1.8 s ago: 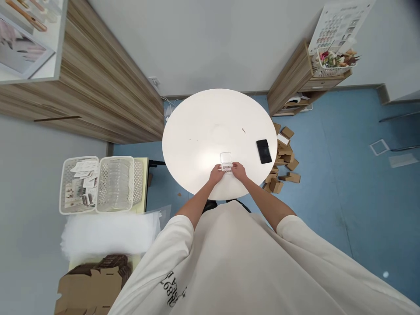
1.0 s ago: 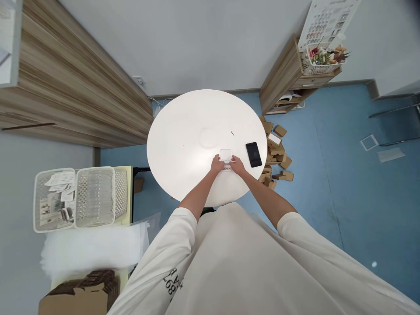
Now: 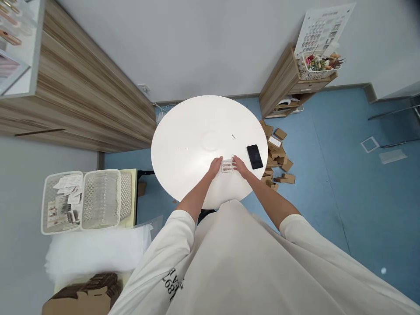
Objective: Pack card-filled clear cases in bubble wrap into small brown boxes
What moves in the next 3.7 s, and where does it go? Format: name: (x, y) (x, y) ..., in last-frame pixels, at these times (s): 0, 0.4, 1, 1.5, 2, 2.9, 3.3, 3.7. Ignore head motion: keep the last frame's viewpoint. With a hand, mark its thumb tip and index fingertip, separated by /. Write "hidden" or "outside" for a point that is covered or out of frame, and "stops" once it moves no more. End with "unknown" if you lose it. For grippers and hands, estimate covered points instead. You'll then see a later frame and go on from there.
small clear plastic case with card: (227, 166) (227, 169) (226, 169) (227, 167) (238, 158) stops
left hand: (221, 156)/(222, 160) (222, 163)/(223, 165) (222, 185)/(227, 176) (225, 187)/(228, 174) (235, 179)/(238, 166) (213, 181)/(214, 170) (168, 211)/(167, 200) (127, 252)/(127, 242)
right hand: (235, 155)/(231, 159) (232, 162)/(229, 164) (232, 181)/(228, 173) (233, 182)/(229, 172) (242, 173)/(240, 163) (226, 176)/(223, 169) (181, 204)/(179, 196) (143, 240)/(142, 231)

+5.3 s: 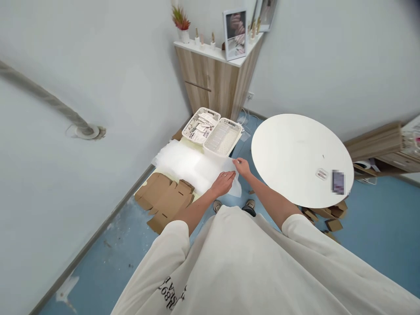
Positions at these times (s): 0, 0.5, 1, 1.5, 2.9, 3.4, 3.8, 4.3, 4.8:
small clear plastic case with card: (322, 174) (322, 174) (322, 174) (322, 174) (321, 173) (319, 174) (300, 173) stops
bubble wrap sheet: (211, 171) (268, 160) (292, 162) (293, 162) (297, 158) stops
left hand: (231, 182)/(238, 173) (270, 174)/(277, 164) (293, 174)/(297, 168) (289, 181)/(292, 173) (288, 172)/(299, 167) (289, 177)/(295, 173) (288, 177)/(295, 171) (293, 176)/(296, 167) (295, 176)/(296, 167)
right hand: (235, 159)/(236, 164) (284, 163)/(281, 166) (303, 170)/(301, 171) (310, 174)/(308, 171) (320, 177)/(319, 172) (318, 175)/(317, 169) (303, 177)/(299, 171) (304, 183)/(300, 179) (304, 189)/(300, 186)

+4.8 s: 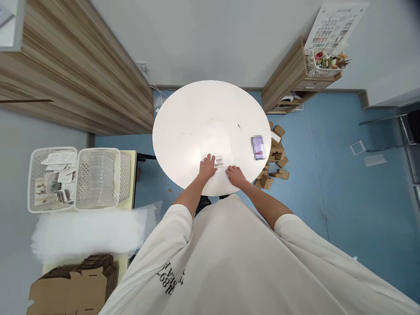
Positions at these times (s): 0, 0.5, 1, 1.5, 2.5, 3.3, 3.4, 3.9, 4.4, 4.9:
left hand: (216, 168)/(215, 157) (213, 165)/(213, 155) (209, 160)/(212, 156) (216, 170)/(221, 164) (217, 172)/(219, 166) (214, 157)/(214, 158) (214, 155)/(214, 155) (214, 157)/(214, 153) (218, 160)/(222, 154) (216, 159)/(222, 152)
right hand: (230, 177)/(227, 174) (229, 173)/(227, 174) (226, 162)/(226, 162) (226, 158)/(225, 157) (226, 170)/(221, 167) (221, 156)/(218, 156) (220, 154)/(218, 154) (222, 154)/(220, 149) (230, 156)/(234, 153) (230, 157)/(230, 156)

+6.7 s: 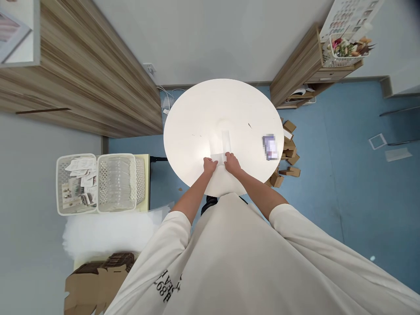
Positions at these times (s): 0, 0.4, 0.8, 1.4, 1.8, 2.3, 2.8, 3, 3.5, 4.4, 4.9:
bubble wrap sheet: (220, 149) (224, 147) (225, 146) (225, 146) (226, 146) (225, 152) (223, 157) (222, 155) (222, 153) (221, 155) (222, 163)
left hand: (217, 162)/(212, 160) (223, 162)/(222, 158) (225, 161)/(226, 158) (222, 164)/(227, 157) (222, 165)/(228, 157) (223, 169)/(227, 161) (226, 175)/(226, 169) (224, 169)/(225, 166) (219, 160)/(219, 155) (218, 166)/(222, 157) (220, 171)/(221, 166)
right hand: (226, 163)/(225, 157) (226, 162)/(226, 156) (229, 166)/(227, 157) (233, 166)/(226, 160) (235, 170)/(227, 161) (234, 171)/(228, 166) (233, 172)/(229, 170) (231, 167)/(228, 166) (227, 159)/(225, 158) (231, 165)/(224, 157) (228, 169)/(225, 166)

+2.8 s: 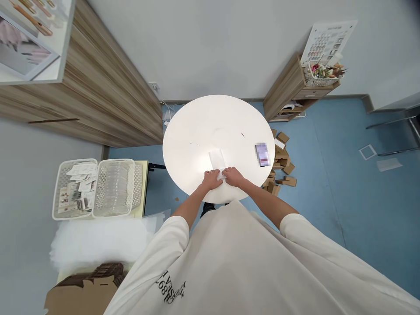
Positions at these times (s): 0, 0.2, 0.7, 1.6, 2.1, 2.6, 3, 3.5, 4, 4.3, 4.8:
bubble wrap sheet: (218, 164) (217, 161) (217, 160) (217, 162) (217, 169) (216, 163) (215, 162) (211, 162) (187, 161) stops
left hand: (220, 180)/(221, 175) (219, 174)/(220, 172) (214, 166)/(214, 161) (214, 172)/(217, 163) (215, 176)/(216, 172) (213, 171)/(212, 161) (211, 178)/(215, 166) (207, 179)/(213, 167) (184, 177)/(188, 165) (186, 177)/(188, 165) (188, 195)/(187, 181)
right hand: (227, 178)/(223, 176) (226, 173)/(223, 172) (222, 165)/(220, 165) (225, 171)/(219, 163) (223, 175)/(220, 172) (219, 160)/(218, 161) (220, 162)/(221, 158) (217, 165)/(217, 163) (193, 167)/(192, 165) (198, 168)/(199, 163) (205, 183)/(204, 179)

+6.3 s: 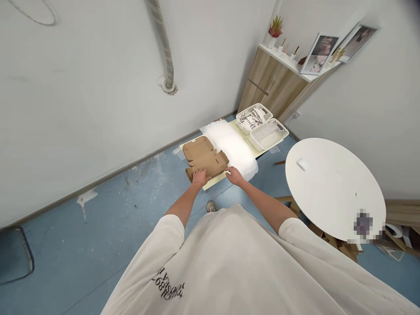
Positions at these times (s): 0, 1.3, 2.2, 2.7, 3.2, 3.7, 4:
flat brown cardboard box blank: (205, 158) (203, 153) (266, 144) (333, 180) (342, 194) (336, 186) (329, 188)
left hand: (210, 177)/(206, 172) (202, 171)/(206, 168) (265, 168)/(273, 158) (326, 198)/(338, 191) (328, 205)/(337, 201) (319, 192)/(325, 192) (315, 191)/(321, 192)
right hand: (227, 173)/(224, 171) (218, 164)/(214, 161) (276, 161)/(274, 152) (338, 199)/(337, 187) (340, 212)/(337, 204) (329, 202)/(326, 198) (319, 206)/(322, 198)

